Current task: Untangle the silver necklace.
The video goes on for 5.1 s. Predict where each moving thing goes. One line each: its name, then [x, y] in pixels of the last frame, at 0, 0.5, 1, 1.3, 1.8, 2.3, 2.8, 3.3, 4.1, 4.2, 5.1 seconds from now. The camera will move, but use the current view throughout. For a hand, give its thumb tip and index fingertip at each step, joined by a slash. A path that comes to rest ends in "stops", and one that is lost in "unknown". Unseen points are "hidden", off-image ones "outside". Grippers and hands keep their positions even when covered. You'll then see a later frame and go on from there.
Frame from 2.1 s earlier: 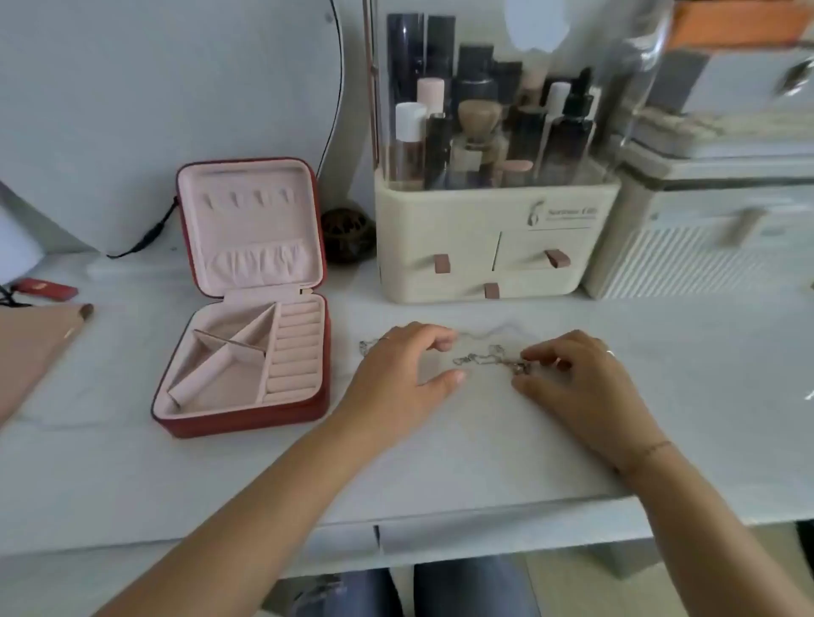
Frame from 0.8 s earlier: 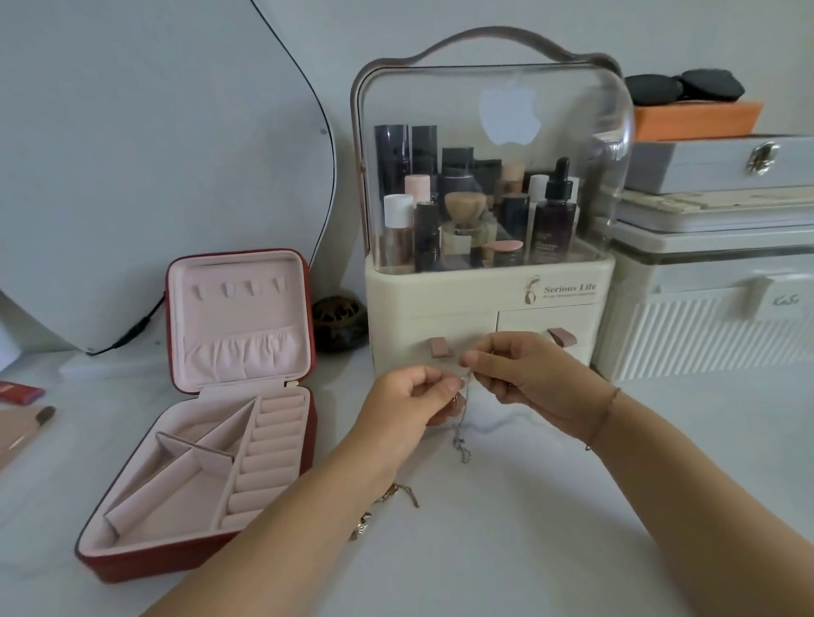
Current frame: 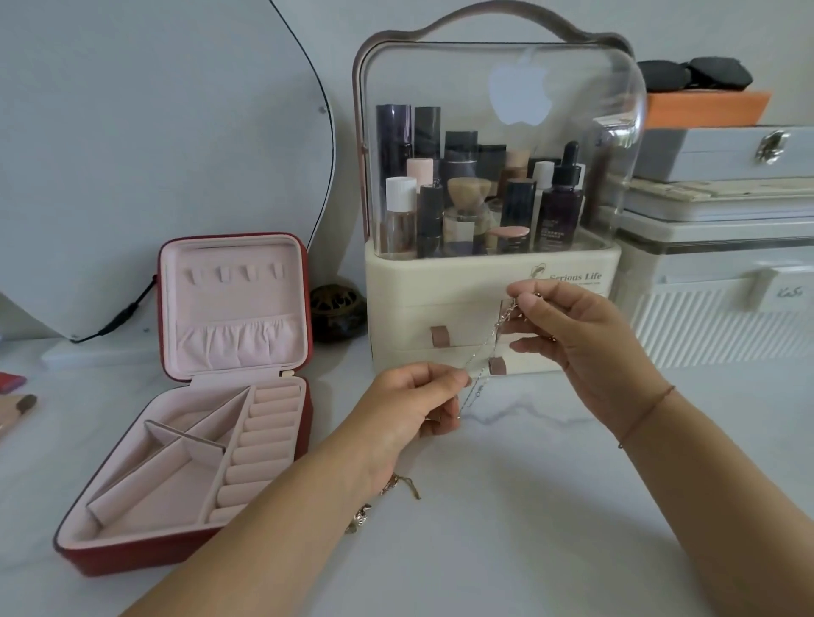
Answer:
silver necklace: [488, 352] [484, 371] [464, 384] [458, 392] [466, 387] [481, 356] [474, 365] [469, 391] [467, 351] [470, 343] [475, 323]
left hand: [465, 374]/[470, 384] [455, 360]/[468, 358] [465, 360]/[480, 367] [457, 363]/[472, 373] [448, 345]/[465, 373] [432, 334]/[438, 361] [452, 363]/[461, 357] [478, 365]/[483, 370] [424, 330]/[421, 370] [418, 331]/[416, 370] [417, 327]/[425, 321]
right hand: [520, 299]/[508, 291] [483, 333]/[484, 322] [470, 348]/[469, 337] [469, 361]/[468, 347] [471, 362]/[467, 345] [507, 323]/[504, 308] [506, 332]/[498, 313] [481, 358]/[473, 340] [508, 313]/[486, 303] [518, 298]/[502, 290] [524, 294]/[516, 294]

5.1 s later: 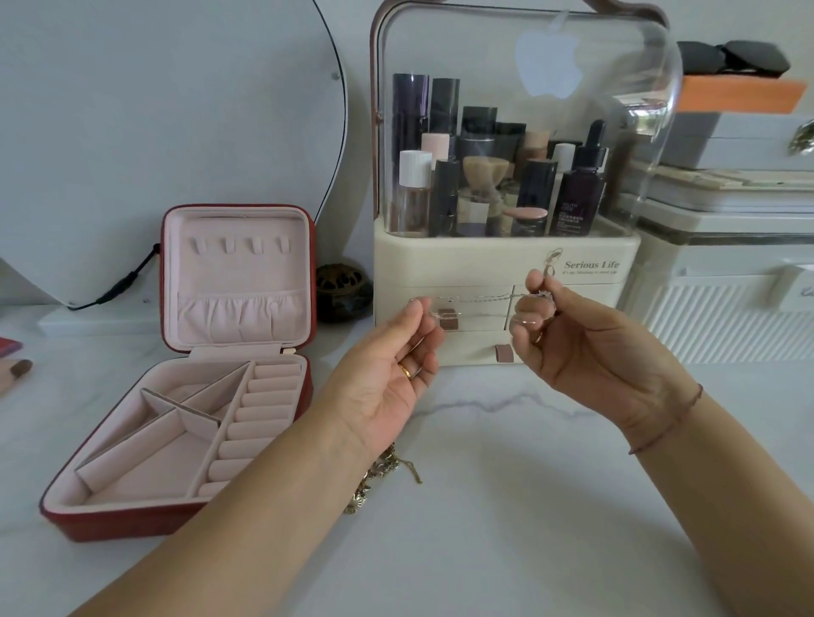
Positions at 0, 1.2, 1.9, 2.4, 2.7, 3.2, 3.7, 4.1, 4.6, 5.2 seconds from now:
silver necklace: [486, 307] [486, 347] [475, 380] [479, 375] [491, 348] [485, 357] [497, 372] [462, 379] [472, 378] [487, 342]
left hand: [426, 307]/[434, 302] [446, 318]/[449, 325] [477, 348]/[492, 350] [467, 335]/[477, 349] [439, 314]/[435, 344] [435, 323]/[452, 350] [483, 339]/[507, 352] [466, 338]/[476, 350] [477, 335]/[482, 358] [426, 302]/[422, 326]
right hand: [540, 278]/[532, 277] [513, 305]/[495, 308] [497, 324]/[487, 334] [489, 331]/[482, 341] [514, 303]/[503, 313] [510, 312]/[499, 316] [503, 312]/[472, 331] [487, 341]/[474, 340] [491, 336]/[485, 339] [528, 317]/[501, 321]

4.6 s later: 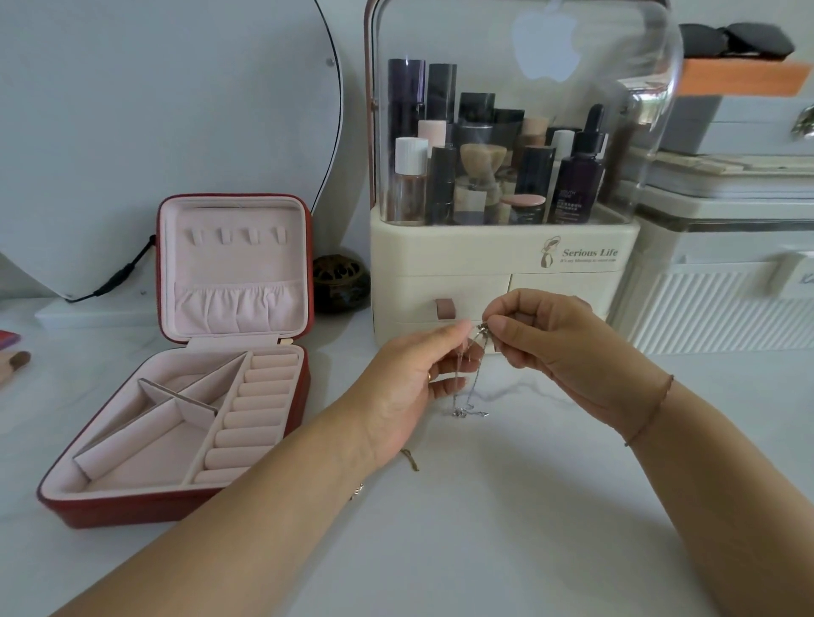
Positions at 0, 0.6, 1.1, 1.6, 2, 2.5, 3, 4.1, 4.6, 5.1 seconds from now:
silver necklace: [468, 366] [484, 330] [537, 316] [470, 348] [473, 357] [463, 360] [461, 363] [473, 335] [489, 350] [476, 367]
left hand: [473, 323]/[478, 346] [422, 291]/[418, 315] [416, 309]/[418, 333] [469, 324]/[470, 342] [472, 321]/[496, 337] [472, 337]/[482, 335] [470, 327]/[477, 339] [466, 312]/[459, 356] [483, 326]/[499, 337] [473, 325]/[486, 339]
right hand: [488, 325]/[482, 327] [526, 306]/[498, 310] [552, 275]/[527, 272] [497, 312]/[483, 304] [490, 323]/[478, 309] [485, 332]/[466, 308] [488, 352]/[464, 331] [507, 309]/[503, 295] [500, 318]/[490, 303] [488, 327]/[482, 313]

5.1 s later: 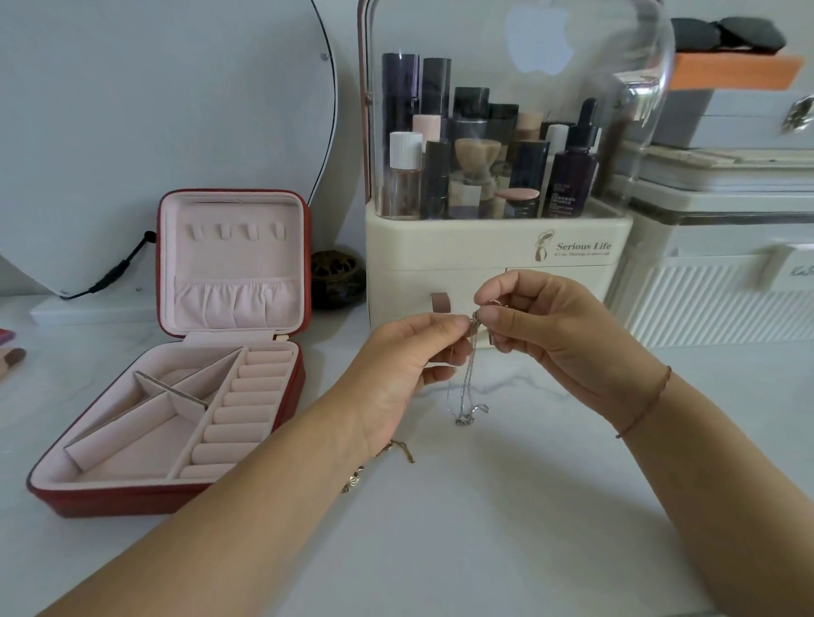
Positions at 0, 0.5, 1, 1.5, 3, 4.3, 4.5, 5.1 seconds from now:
silver necklace: [471, 360] [475, 365] [476, 363] [479, 364] [473, 353] [465, 335] [469, 346] [470, 341]
left hand: [468, 318]/[480, 332] [478, 330]/[489, 336] [474, 334]/[487, 345] [476, 334]/[487, 342] [464, 313]/[468, 314] [448, 313]/[453, 317] [452, 319]/[459, 324] [458, 318]/[452, 313]

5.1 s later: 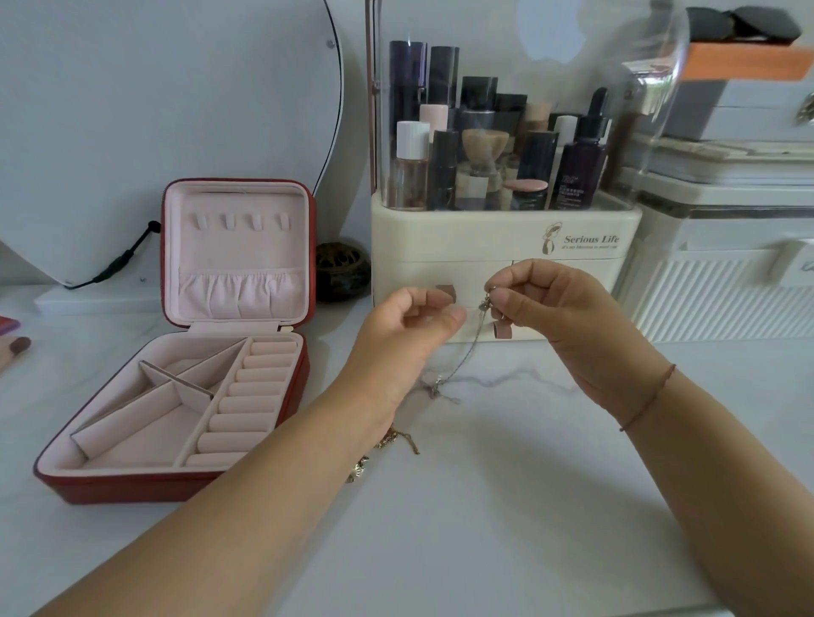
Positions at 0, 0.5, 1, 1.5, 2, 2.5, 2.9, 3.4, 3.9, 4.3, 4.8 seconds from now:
silver necklace: [476, 333] [488, 347] [493, 348] [472, 352] [462, 346] [465, 343] [474, 344] [476, 339] [466, 343] [476, 351] [476, 349]
left hand: [464, 310]/[458, 305] [476, 320]/[484, 319] [470, 310]/[486, 323] [490, 317]/[491, 331] [474, 310]/[481, 318] [475, 323]/[476, 303] [444, 290]/[460, 310] [472, 312]/[483, 307] [459, 296]/[468, 310] [484, 309]/[482, 311] [466, 311]/[479, 330]
right hand: [489, 297]/[487, 293] [485, 298]/[480, 307] [489, 294]/[482, 305] [481, 298]/[476, 310] [481, 318]/[478, 321] [478, 317]/[477, 317] [484, 308]/[485, 317] [484, 307]/[483, 318] [474, 318]/[474, 325] [484, 305]/[481, 318] [481, 302]/[483, 318]

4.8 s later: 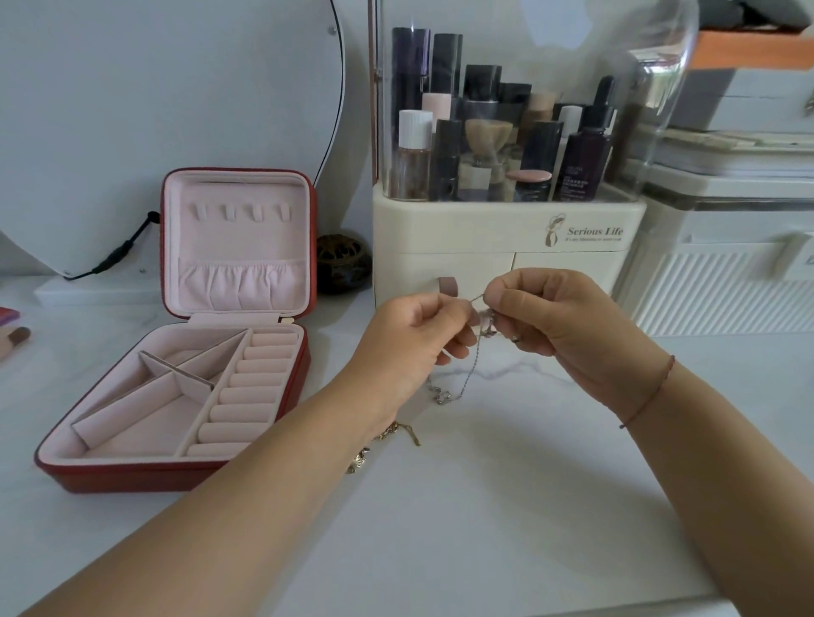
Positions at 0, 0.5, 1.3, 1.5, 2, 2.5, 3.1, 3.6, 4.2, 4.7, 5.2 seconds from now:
left hand: [468, 303]/[481, 322] [494, 324]/[495, 322] [494, 331]/[490, 321] [491, 328]/[483, 322] [463, 311]/[481, 318] [464, 306]/[481, 294] [473, 322]/[475, 310] [473, 312]/[482, 318] [469, 294]/[475, 323] [455, 289]/[467, 300] [471, 307]/[472, 304]
right hand: [484, 294]/[486, 310] [487, 293]/[486, 307] [488, 300]/[481, 310] [485, 298]/[478, 306] [479, 331]/[472, 327] [478, 316]/[478, 321] [480, 315]/[479, 319] [482, 309]/[478, 314] [484, 316]/[477, 327] [486, 310]/[484, 321] [485, 316]/[472, 315]

